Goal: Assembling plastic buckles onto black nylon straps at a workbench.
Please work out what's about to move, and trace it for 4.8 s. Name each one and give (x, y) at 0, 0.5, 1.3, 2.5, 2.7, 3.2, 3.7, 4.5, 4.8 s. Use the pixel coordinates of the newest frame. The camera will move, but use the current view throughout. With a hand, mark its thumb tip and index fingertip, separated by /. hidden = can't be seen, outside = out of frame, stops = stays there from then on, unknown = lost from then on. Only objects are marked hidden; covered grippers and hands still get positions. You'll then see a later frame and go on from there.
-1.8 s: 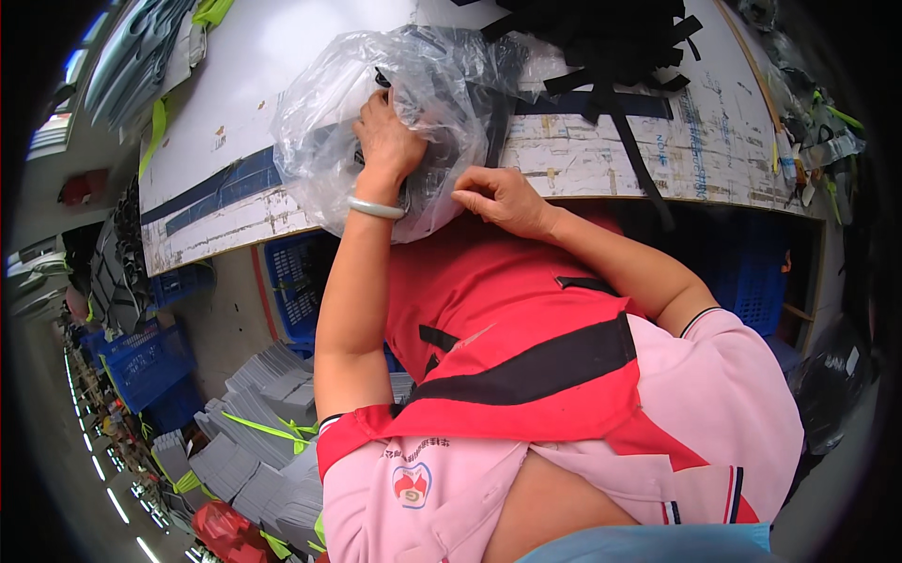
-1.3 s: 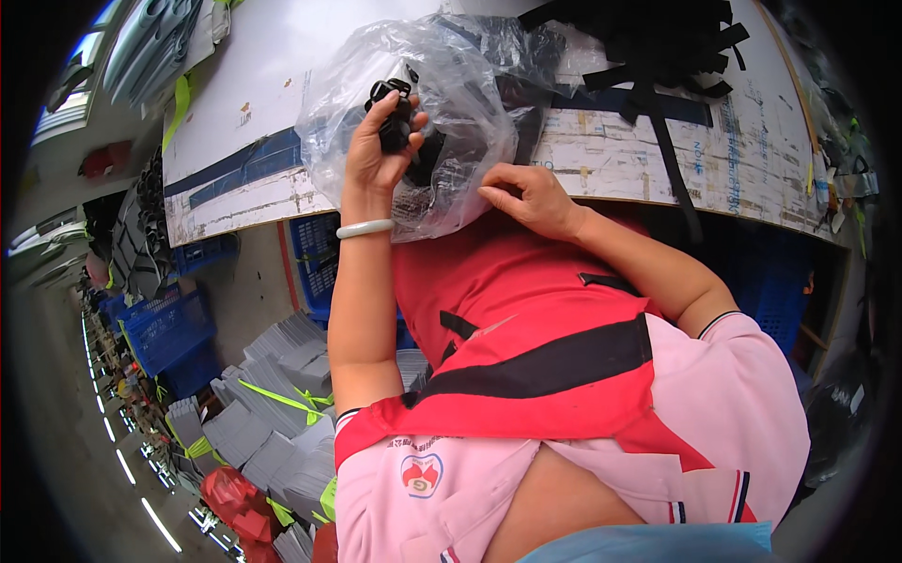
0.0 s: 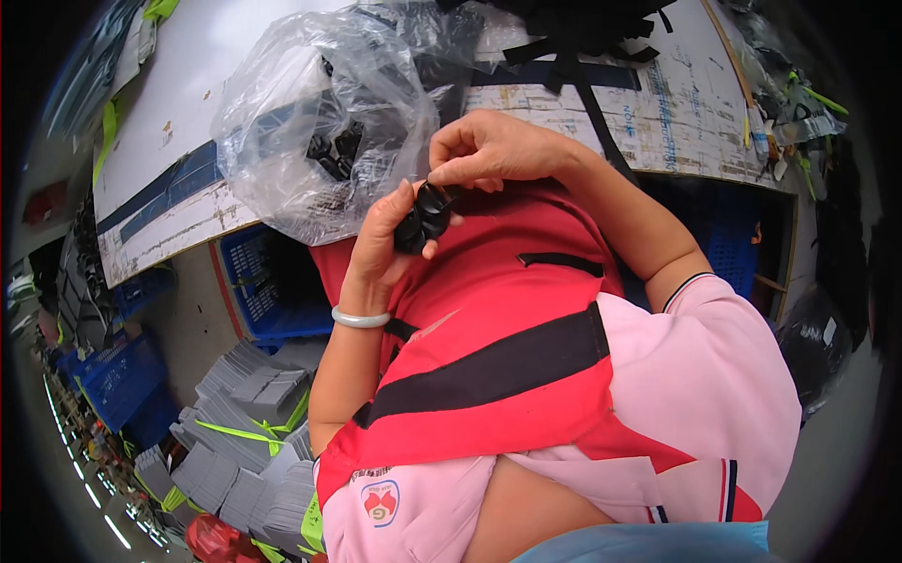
handful of black plastic buckles: (420, 221) (436, 250) (401, 267) (387, 271) (387, 274) (387, 272) (370, 269) (364, 291) (397, 283)
black nylon strap: hidden (561, 68) (435, 247) (439, 229) (438, 262) (392, 236) (406, 247) hidden hidden
black plastic buckle: (431, 197) (432, 218) (388, 210) (389, 224) (379, 224) (373, 227) (390, 232) hidden hidden
black plastic buckle: hidden hidden hidden hidden hidden hidden hidden (366, 257) (394, 239)
left hand: (405, 178)/(442, 186) (423, 218)/(454, 217) (386, 228)/(407, 223) (386, 239)/(383, 222) (370, 233)/(385, 221) (373, 232)/(380, 220) (381, 247)/(379, 232) (338, 254)/(343, 233) (400, 247)/(405, 239)
right hand: (436, 180)/(449, 184) (571, 71)/(564, 45) (399, 233)/(403, 238) (392, 205)/(390, 211) (395, 232)/(390, 225) (402, 254)/(402, 244) (397, 213)/(404, 220) (369, 258)/(386, 262) (403, 244)/(412, 240)

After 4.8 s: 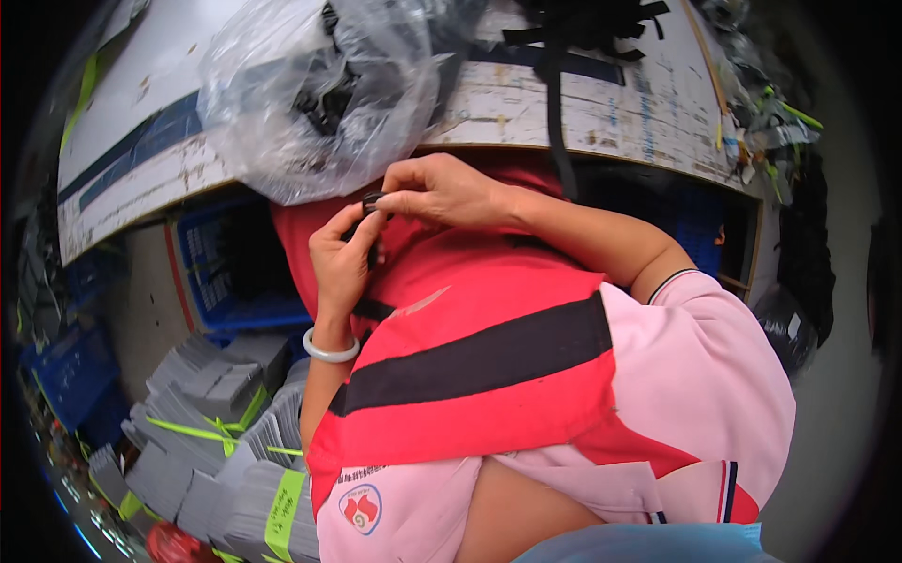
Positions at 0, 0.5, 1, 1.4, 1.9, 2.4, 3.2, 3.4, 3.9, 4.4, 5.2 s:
handful of black plastic buckles: (372, 253) (383, 241) (357, 209) (353, 217) (365, 237) (356, 236) (327, 256) (343, 260) (381, 246) (372, 232) (338, 211)
black nylon strap: (555, 127) (548, 122) (419, 189) (412, 200) (405, 200) (388, 198) hidden hidden hidden hidden hidden
black nylon strap: hidden hidden hidden hidden hidden hidden hidden hidden hidden (437, 125) (451, 199)
black plastic buckle: (374, 204) (394, 195) (373, 162) (365, 171) (367, 184) (367, 183) hidden hidden hidden hidden hidden
black plastic buckle: hidden hidden hidden hidden hidden hidden (331, 238) (354, 205) (392, 204) (372, 170) (353, 160)
left hand: (379, 214)/(383, 207) (384, 200)/(398, 206) (377, 183)/(379, 170) (373, 193)/(365, 183) (355, 187)/(367, 179) (364, 199)/(363, 186) (357, 241)/(333, 191) (360, 228)/(351, 198) (387, 206)/(401, 207) (370, 184)/(382, 179) (359, 180)/(354, 165)
right hand: (385, 206)/(392, 206) (539, 40)/(554, 39) (408, 175)/(411, 183) (385, 162)/(385, 173) (380, 188)/(383, 182) (379, 169)/(388, 182) (335, 231)/(344, 241) (365, 196)/(368, 201) (455, 106)/(439, 88) (430, 115)/(426, 122) (380, 147)/(382, 166)

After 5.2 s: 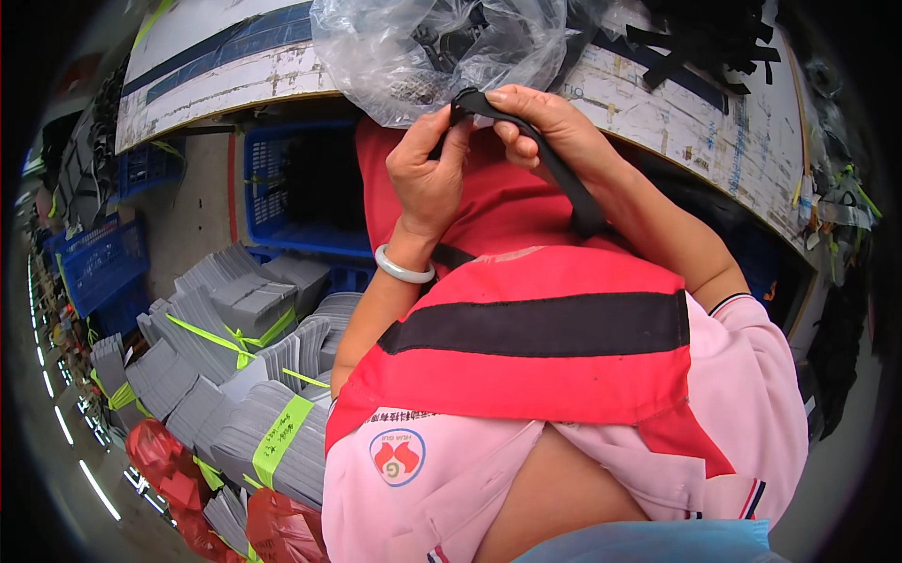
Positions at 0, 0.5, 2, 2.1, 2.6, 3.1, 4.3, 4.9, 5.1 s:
handful of black plastic buckles: (437, 148) (441, 152) hidden (389, 142) (400, 168) (419, 174) (422, 188) (356, 221) (423, 185)
black nylon strap: (555, 166) (540, 177) (466, 209) (468, 210) (456, 166) (467, 157) (458, 166) hidden hidden
black plastic buckle: (467, 101) (468, 107) hidden hidden (418, 146) (442, 142) (445, 146) hidden hidden
left hand: (465, 123)/(464, 108) (469, 127)/(464, 111) (405, 136)/(393, 124) (408, 140)/(397, 133) (428, 152)/(422, 142) (443, 156)/(437, 139) (439, 158)/(440, 146) (326, 184)/(342, 167) (383, 142)/(431, 136)
right hand: (500, 95)/(497, 115) (488, 99)/(484, 114) (474, 220)/(467, 198) (475, 217)/(468, 194) (450, 157)/(456, 164) (455, 133)/(456, 146) (459, 130)/(461, 131) (406, 189)/(404, 182) (426, 178)/(430, 176)

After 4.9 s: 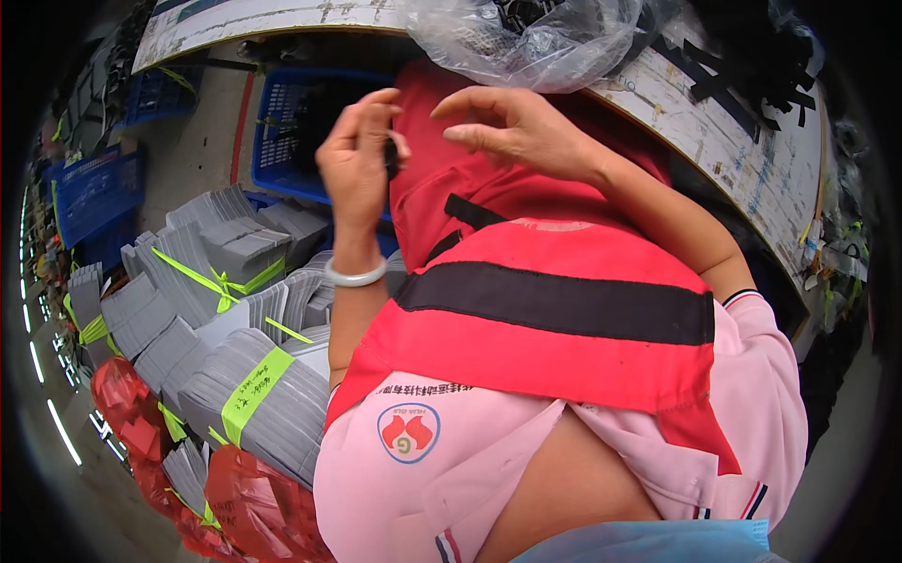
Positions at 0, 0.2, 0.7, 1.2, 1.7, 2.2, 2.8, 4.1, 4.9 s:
handful of black plastic buckles: (390, 158) (469, 134) (483, 149) (509, 141) (508, 112) (490, 111) hidden (313, 179) (471, 129)
black nylon strap: hidden hidden (714, 85) (694, 98) (623, 104) (582, 125) (567, 145) (406, 146) hidden
black nylon strap: hidden hidden hidden hidden (691, 107) (691, 107) (691, 107) (691, 107) (560, 147)
black plastic buckle: hidden hidden (508, 108) (548, 119) (547, 89) (533, 80) (529, 81) (327, 121) hidden
left hand: (369, 111)/(386, 100) (440, 80)/(484, 90) (507, 114)/(511, 112) (543, 126)/(545, 122) (547, 108)/(549, 100) (530, 103)/(527, 92) (525, 105)/(524, 91) (293, 141)/(303, 125) (508, 124)/(505, 112)
right hand: (454, 132)/(449, 128) (477, 126)/(477, 128) (642, 92)/(639, 80) (661, 139)/(665, 111) (584, 105)/(581, 89) (557, 81)/(552, 99) (548, 75)/(532, 86) (574, 83)/(567, 83) (544, 121)/(541, 138)

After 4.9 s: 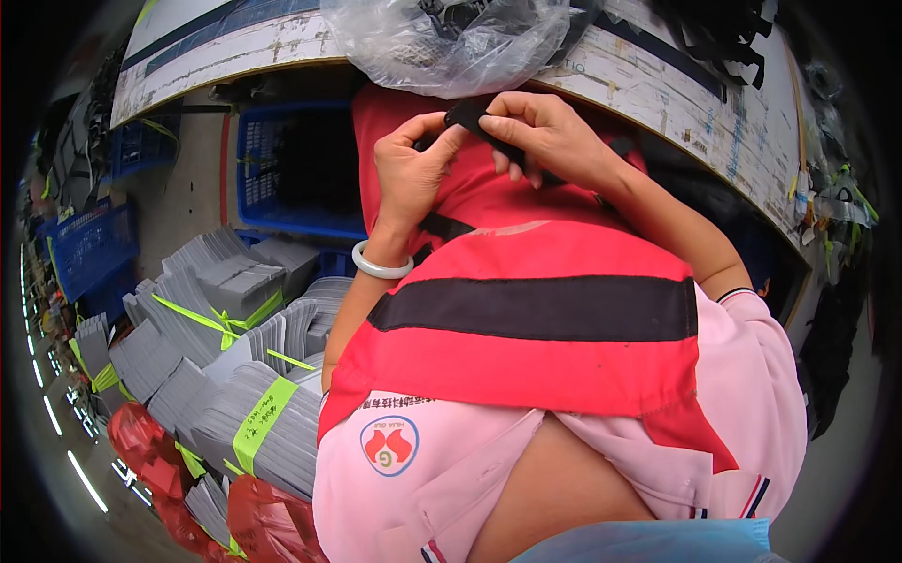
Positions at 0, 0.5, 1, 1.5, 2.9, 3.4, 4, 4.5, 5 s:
handful of black plastic buckles: (424, 142) (430, 140) (422, 142) (438, 154) (343, 144) (361, 145) (420, 150) (456, 113) (442, 145)
pile of black nylon straps: (708, 28) (708, 28) (708, 28) (708, 28) outside outside (676, 30) stops
black nylon strap: hidden hidden hidden hidden hidden hidden (597, 65) (599, 85) (546, 131)
black plastic buckle: hidden hidden hidden hidden hidden hidden (420, 125) (452, 74) (459, 103)
left hand: (458, 130)/(455, 119) (453, 123)/(446, 107) (455, 124)/(448, 111) (441, 112)/(453, 110) (337, 128)/(338, 107) (361, 128)/(363, 109) (424, 124)/(427, 123) (465, 83)/(467, 81) (434, 102)/(465, 85)
right hand: (489, 121)/(491, 139) (481, 102)/(475, 120) (474, 96)/(463, 105) (477, 107)/(467, 102) (677, 4)/outside (673, 26)/(670, 3) (646, 72)/(641, 52) (609, 69)/(582, 41) (483, 86)/(488, 109)

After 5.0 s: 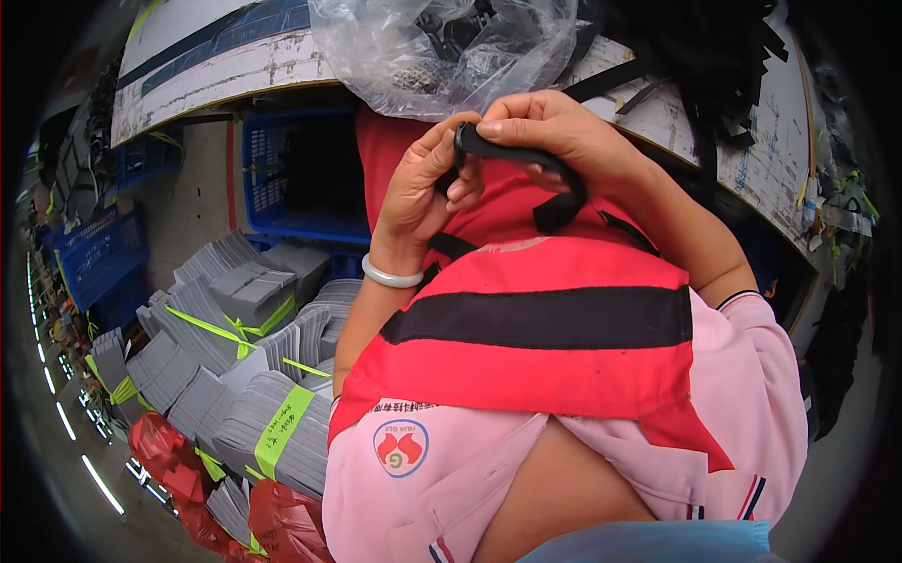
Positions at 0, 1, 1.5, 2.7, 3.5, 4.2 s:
handful of black plastic buckles: (448, 179) (442, 169) (439, 186) (276, 243) hidden hidden
black nylon strap: (552, 166) (533, 176) (507, 180) (375, 180) hidden hidden
black nylon strap: hidden hidden hidden (581, 94) (499, 162) (531, 173)
left hand: (439, 134)/(470, 113) (450, 125)/(466, 110) (429, 140)/(449, 127) (259, 219)/(259, 206) (452, 138)/(457, 132) (453, 121)/(446, 107)
right hand: (488, 122)/(493, 145) (468, 108)/(458, 126) (472, 131)/(456, 126) (583, 64)/(580, 53) (488, 135)/(486, 141) (470, 88)/(457, 92)

